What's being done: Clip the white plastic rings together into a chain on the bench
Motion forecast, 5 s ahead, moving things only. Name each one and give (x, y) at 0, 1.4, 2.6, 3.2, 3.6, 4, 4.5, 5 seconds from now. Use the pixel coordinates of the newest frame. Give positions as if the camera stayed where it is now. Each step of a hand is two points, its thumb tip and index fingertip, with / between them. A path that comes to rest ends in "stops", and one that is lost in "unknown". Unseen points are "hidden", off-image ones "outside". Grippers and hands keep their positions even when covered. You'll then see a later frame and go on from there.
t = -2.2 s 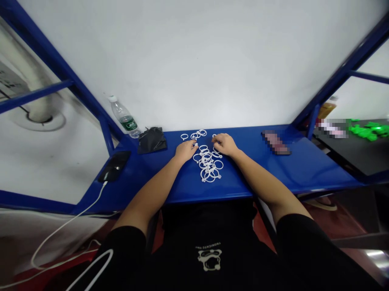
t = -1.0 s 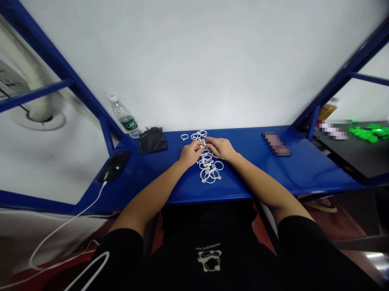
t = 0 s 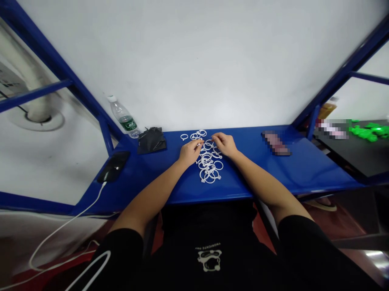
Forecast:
white plastic ring: (184, 137) (184, 137) (184, 136) (190, 142) (194, 140) stops
left hand: (201, 145)/(204, 142) (197, 146)/(204, 143) (190, 143)/(190, 138) (190, 144)/(192, 142) (194, 143)/(197, 142) (202, 146)/(198, 149) (197, 143)/(198, 136) (194, 144)/(197, 136)
right hand: (213, 136)/(210, 138) (211, 148)/(206, 148) (209, 148)/(204, 144) (223, 129)/(222, 135) unknown

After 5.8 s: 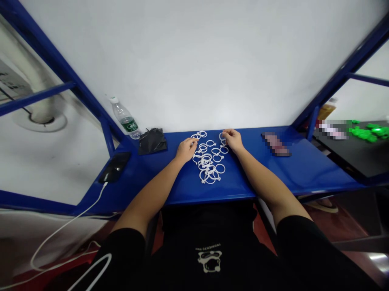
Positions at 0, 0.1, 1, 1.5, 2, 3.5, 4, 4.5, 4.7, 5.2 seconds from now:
white plastic ring: (222, 137) (221, 136) (224, 135) (224, 133) (222, 133) (210, 144) hidden hidden hidden hidden
white plastic ring: hidden hidden hidden hidden hidden hidden hidden (207, 133) (221, 137) (224, 138)
left hand: (196, 143)/(199, 141) (195, 143)/(199, 141) (194, 146)/(200, 145) (194, 145)/(199, 145) (195, 143)/(198, 141) (199, 144)/(198, 142) (195, 144)/(195, 137) (195, 145)/(194, 145) (194, 144)/(193, 145) (192, 140)/(191, 141)
right hand: (222, 132)/(223, 133) (222, 132)/(223, 132) (224, 133)/(223, 131) (225, 134)/(223, 134) (227, 133)/(223, 131) (212, 146)/(210, 146) (208, 139)/(203, 138) (209, 139)/(207, 136) (221, 138)/(220, 130) (224, 135)/(223, 133)

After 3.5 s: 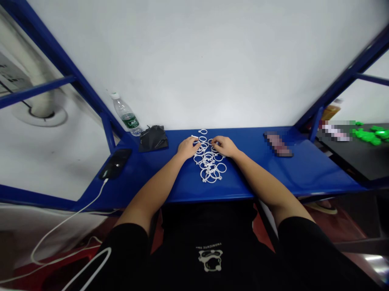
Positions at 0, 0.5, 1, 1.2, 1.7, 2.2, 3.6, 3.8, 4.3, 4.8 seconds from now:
white plastic ring: hidden hidden (209, 132) (223, 136) (226, 137) (222, 137) (215, 143) (210, 145) (211, 138) (219, 132)
left hand: (200, 143)/(199, 140) (196, 142)/(196, 135) (196, 143)/(195, 144) (195, 142)/(194, 143) (193, 138)/(192, 140) (197, 138)/(195, 139) (197, 138)/(199, 138) (197, 138)/(199, 139) (208, 146)/(204, 139) (203, 146)/(203, 144)
right hand: (214, 145)/(212, 145) (210, 137)/(205, 136) (210, 137)/(209, 135) (223, 137)/(222, 128) (226, 134)/(225, 132) (224, 136)/(222, 135) (218, 145)/(212, 144) (211, 148)/(207, 143) (213, 139)/(211, 138) (223, 130)/(222, 128)

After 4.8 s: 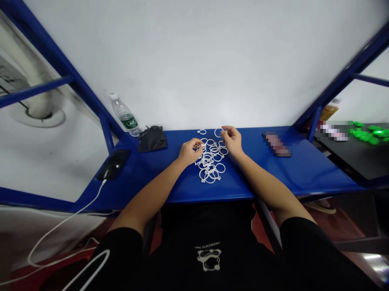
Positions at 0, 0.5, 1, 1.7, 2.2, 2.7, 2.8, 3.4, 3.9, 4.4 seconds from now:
pile of white plastic rings: (209, 162) (209, 162) (209, 162) (209, 162) (209, 156) (205, 150) (204, 150) (203, 147) (203, 146) (202, 141)
left hand: (202, 146)/(202, 144) (198, 148)/(200, 146) (197, 144)/(202, 140) (203, 146)/(201, 139) (217, 183)/(223, 162) (213, 157)/(211, 144) (213, 157)/(209, 141) (209, 155)/(206, 139) (198, 163)/(194, 141) (197, 143)/(193, 134)
right hand: (222, 130)/(221, 129) (227, 128)/(224, 128) (229, 132)/(225, 134) (215, 135)/(210, 133) (202, 131)/(201, 130) (233, 129)/(230, 130) (235, 129)/(231, 130) (221, 144)/(213, 138) (215, 165)/(209, 141) (218, 143)/(221, 143)

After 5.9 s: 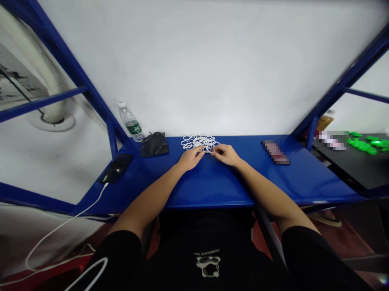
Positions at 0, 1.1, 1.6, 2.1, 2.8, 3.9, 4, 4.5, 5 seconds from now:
white plastic ring: (207, 150) (207, 155) (205, 160) (202, 172) stops
white plastic ring: hidden hidden hidden (211, 150) (206, 154) (207, 157) (207, 158) (203, 169) (204, 175)
left hand: (203, 153)/(205, 147) (206, 154)/(207, 154) (205, 155)/(205, 157) (209, 168)/(206, 169) (205, 156)/(206, 153) (206, 156)/(207, 157) (205, 154)/(206, 156) (207, 167)/(207, 168) (214, 174)/(211, 170)
right hand: (212, 153)/(212, 153) (208, 155)/(207, 156) (214, 153)/(212, 149) (211, 156)/(207, 153) (210, 156)/(204, 152) (208, 156)/(208, 157) (210, 155)/(210, 155) (223, 152)/(222, 150) (219, 150)/(218, 150)

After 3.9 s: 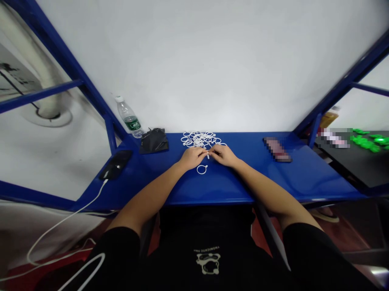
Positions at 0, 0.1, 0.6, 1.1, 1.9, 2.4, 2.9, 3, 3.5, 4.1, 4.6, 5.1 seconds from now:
white plastic ring: (208, 154) (207, 155) (203, 166) (205, 172) stops
white plastic ring: hidden hidden (222, 146) (218, 143) (216, 147) (213, 150) (208, 150) (209, 154) (208, 153) (203, 162) stops
left hand: (206, 153)/(207, 154) (206, 151)/(207, 153) (208, 164)/(208, 165) (214, 171)/(212, 167) (209, 161)/(208, 161) (207, 155)/(207, 151) (206, 151)/(207, 152) (206, 152)/(207, 152) (206, 151)/(206, 152) (206, 154)/(207, 157) (203, 152)/(205, 151) (205, 155)/(207, 152)
right hand: (209, 153)/(209, 154) (210, 152)/(211, 152) (223, 149)/(223, 147) (220, 147)/(218, 147) (218, 150)/(217, 151) (215, 151)/(215, 153) (210, 154)/(208, 151) (209, 154)/(207, 152) (211, 153)/(208, 152) (212, 153)/(207, 149) (212, 154)/(214, 156) (214, 157)/(213, 154)

